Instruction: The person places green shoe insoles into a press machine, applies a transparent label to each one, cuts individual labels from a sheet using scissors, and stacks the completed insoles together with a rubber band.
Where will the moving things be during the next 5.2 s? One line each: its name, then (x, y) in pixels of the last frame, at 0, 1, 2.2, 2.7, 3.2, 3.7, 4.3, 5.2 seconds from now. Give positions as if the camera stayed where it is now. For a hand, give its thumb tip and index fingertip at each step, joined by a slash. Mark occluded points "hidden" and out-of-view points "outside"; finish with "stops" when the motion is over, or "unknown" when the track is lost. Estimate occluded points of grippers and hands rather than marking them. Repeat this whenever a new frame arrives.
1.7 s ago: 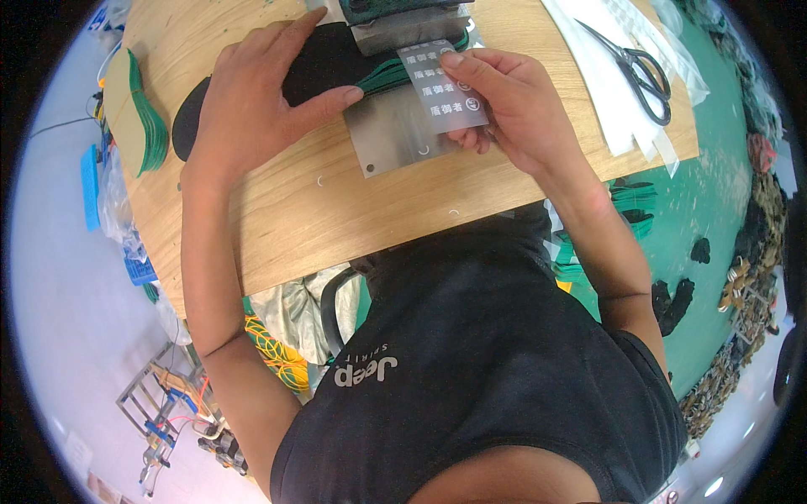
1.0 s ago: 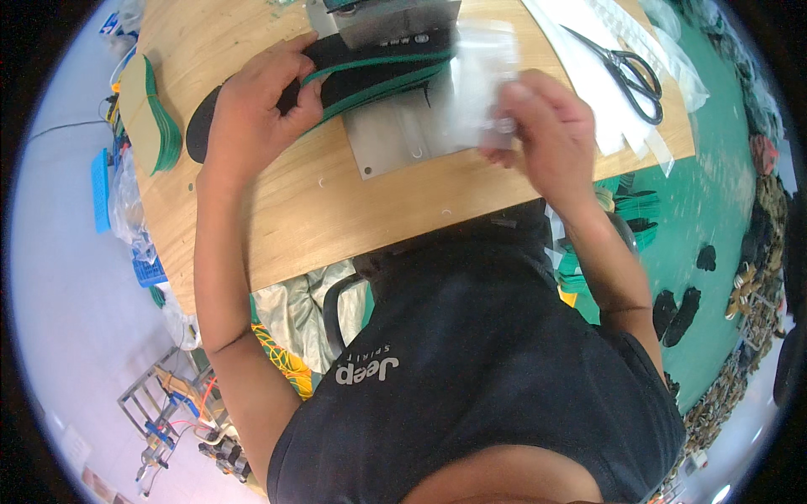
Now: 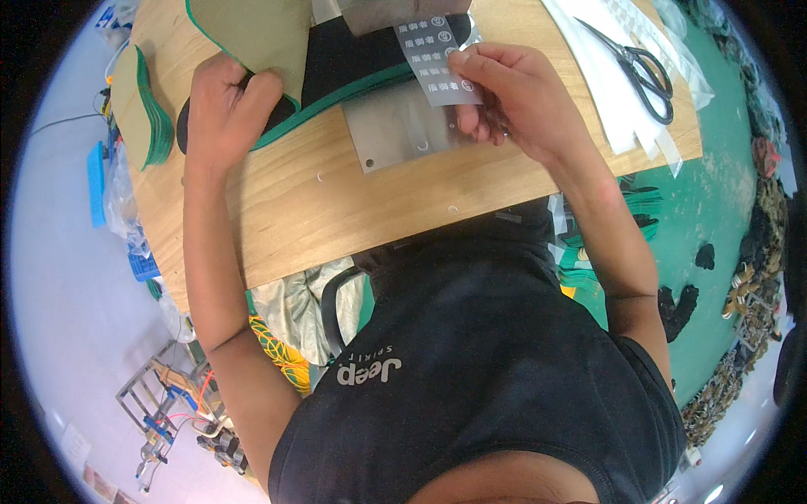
stack of black and green insoles: (318, 69) (320, 67) (308, 78) (305, 79) (321, 69) (297, 72) (297, 72) (307, 69)
short transparent label strip: (434, 58) (433, 64) (424, 56) (421, 53) (424, 53) (463, 58) (443, 34) (424, 51)
left hand: (269, 73)/(264, 70) (345, 78)/(323, 6) (246, 60)/(243, 41) (263, 60)/(261, 53) (343, 92)/(309, 24) (245, 56)/(245, 43) (238, 50)/(244, 44) (316, 69)/(298, 50)
right hand: (458, 55)/(460, 88) (459, 59)/(461, 89) (450, 58)/(459, 90) (452, 53)/(452, 86) (454, 59)/(450, 86) (487, 40)/(476, 64) (475, 40)/(470, 71) (450, 45)/(452, 75)

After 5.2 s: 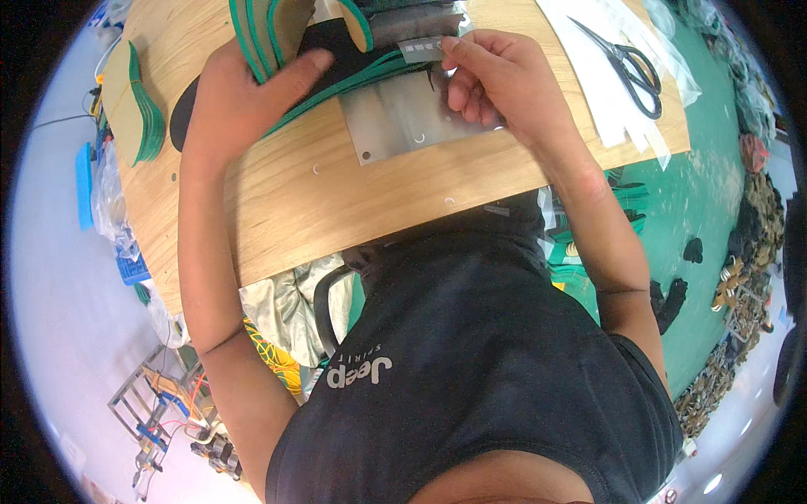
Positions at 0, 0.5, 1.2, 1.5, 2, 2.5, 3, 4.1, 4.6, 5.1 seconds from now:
stack of black and green insoles: (306, 60) (313, 56) (287, 70) (288, 72) (311, 64) (311, 66) (311, 66) (271, 83) (280, 78) (279, 79)
short transparent label strip: (422, 45) (496, 17) (411, 35) (410, 36) (471, 32) (408, 40) (457, 48) (414, 34) (414, 32) (413, 28)
left hand: (316, 60)/(297, 42) (326, 76)/(304, 24) (224, 45)/(224, 40) (236, 47)/(232, 44) (295, 46)/(286, 36) (307, 59)/(297, 39) (337, 89)/(302, 42) (186, 68)/(185, 51) (206, 64)/(197, 39) (205, 58)/(202, 46)
right hand: (448, 41)/(449, 69) (525, 35)/(507, 47) (438, 46)/(442, 70) (438, 43)/(444, 68) (496, 36)/(490, 54) (443, 86)/(442, 51) (555, 51)/(543, 35) (451, 89)/(434, 54) (456, 84)/(434, 48) (458, 113)/(444, 86)

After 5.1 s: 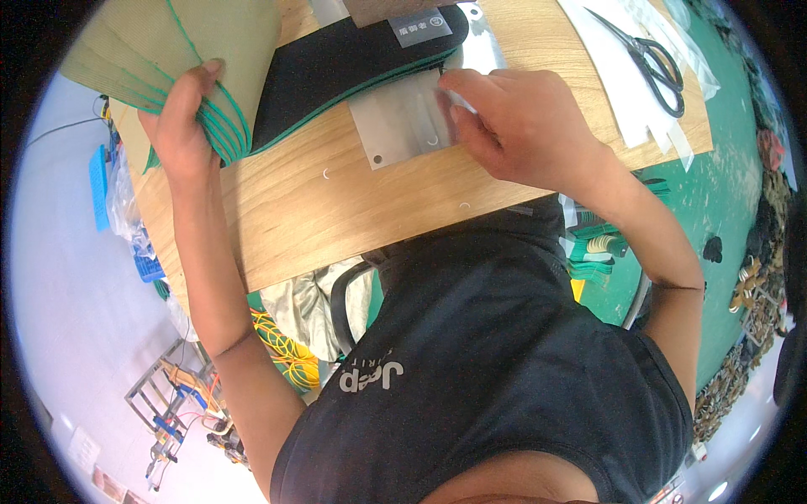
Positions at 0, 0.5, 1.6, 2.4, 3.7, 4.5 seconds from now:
stack of black and green insoles: (280, 83) (277, 81) (295, 71) stops
long transparent label strip: hidden hidden hidden (585, 138) (523, 187) (549, 166)
black scissors: (644, 58) (644, 58) (644, 58) (644, 58) (633, 50) (562, 164)
left hand: (202, 67)/(199, 56) (199, 68)/(197, 50) (165, 87)/(80, 76) outside (518, 123)/(530, 118) (544, 85)/(548, 74)
right hand: (470, 112)/(454, 83) (468, 104)/(449, 70) outside (616, 234)/(619, 241) (659, 79)/(650, 46) (549, 207)/(569, 174)

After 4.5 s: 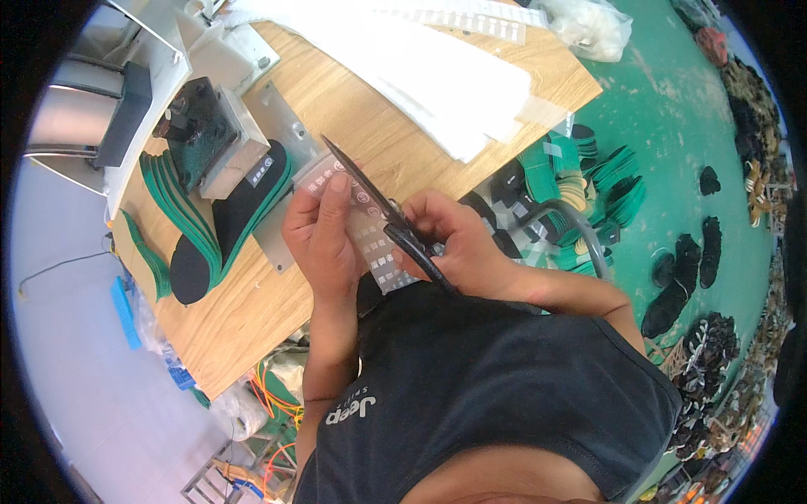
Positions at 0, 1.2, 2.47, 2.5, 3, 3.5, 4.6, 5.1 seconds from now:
stack of black and green insoles: (217, 229) (217, 229) (217, 229) (217, 229) (217, 229) (220, 218) (205, 240) (208, 236)
long transparent label strip: (368, 233) (391, 241) (461, 236) (471, 237) (370, 243) (347, 244) (311, 252) (282, 279)
black scissors: (393, 220) (483, 202) (525, 86) (516, 70) (454, 27) stops
left hand: (329, 182)/(341, 165) (392, 183)/(400, 181) (438, 212)/(439, 206) (454, 223)/(454, 216) (358, 235)/(354, 214) (246, 250)/(206, 211) (178, 242)/(166, 225) (187, 229)/(192, 220)
right hand: (395, 259)/(403, 226) (504, 267)/(501, 209) (519, 100)/(522, 76) (513, 67)/(509, 45) (392, 248)/(374, 213) (357, 242)/(361, 242) (296, 222)/(288, 213) (283, 272)/(299, 276)

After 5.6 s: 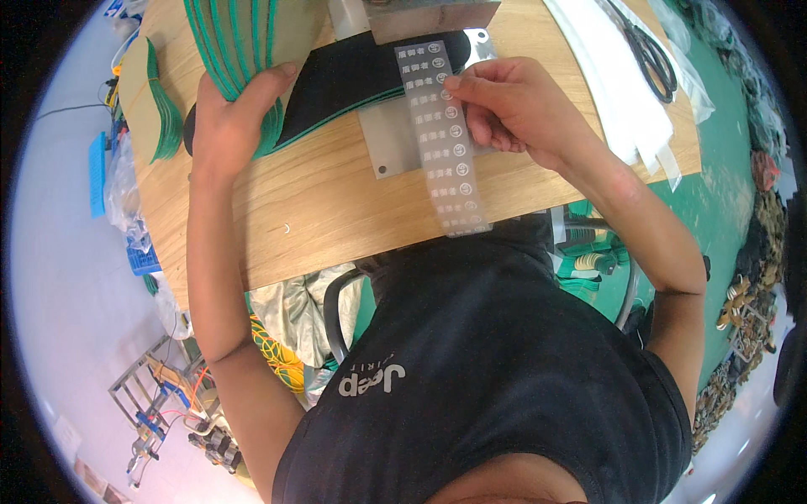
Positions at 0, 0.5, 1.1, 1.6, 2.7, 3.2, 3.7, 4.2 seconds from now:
stack of black and green insoles: (298, 86) (297, 85) (303, 83) (306, 80) (315, 84) (315, 85) (330, 74) (334, 75)
long transparent label strip: (443, 141) (448, 137) (452, 135) (449, 136) (452, 140) (452, 141) (455, 145) (493, 145)
left hand: (281, 67)/(279, 67) (280, 74)/(275, 62) (290, 77)/(283, 71) (293, 75)/(284, 78) (306, 78)/(292, 82) (308, 77)/(293, 78) (340, 91)/(310, 38) (338, 94)/(321, 53)
right hand: (453, 84)/(462, 110) (455, 81)/(464, 107) (457, 72)/(464, 102) (453, 80)/(465, 107) (454, 78)/(462, 105) (455, 76)/(464, 105) (455, 75)/(466, 107) (519, 117)/(513, 134)

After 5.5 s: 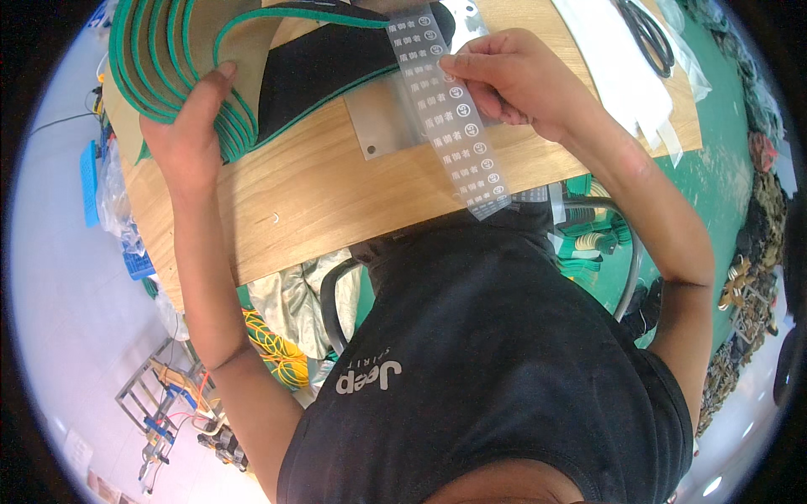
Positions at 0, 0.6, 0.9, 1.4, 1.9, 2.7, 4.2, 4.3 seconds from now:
stack of black and green insoles: (271, 78) (270, 78) (269, 76) (291, 70) (314, 55) (258, 85) stops
long transparent label strip: (448, 113) (445, 114) (445, 111) (449, 125) (493, 115) (436, 113) hidden (441, 115)
left hand: (222, 68)/(209, 53) (227, 67)/(209, 52) (232, 65)/(207, 47) (287, 72)/(252, 46) (324, 87)/(295, 50) (211, 80)/(186, 61) (224, 71)/(207, 66) (225, 72)/(207, 65)
right hand: (446, 61)/(456, 88) (446, 65)/(458, 89) (443, 60)/(456, 87) (445, 59)/(456, 85) (512, 67)/(514, 92) (436, 59)/(444, 83) unknown

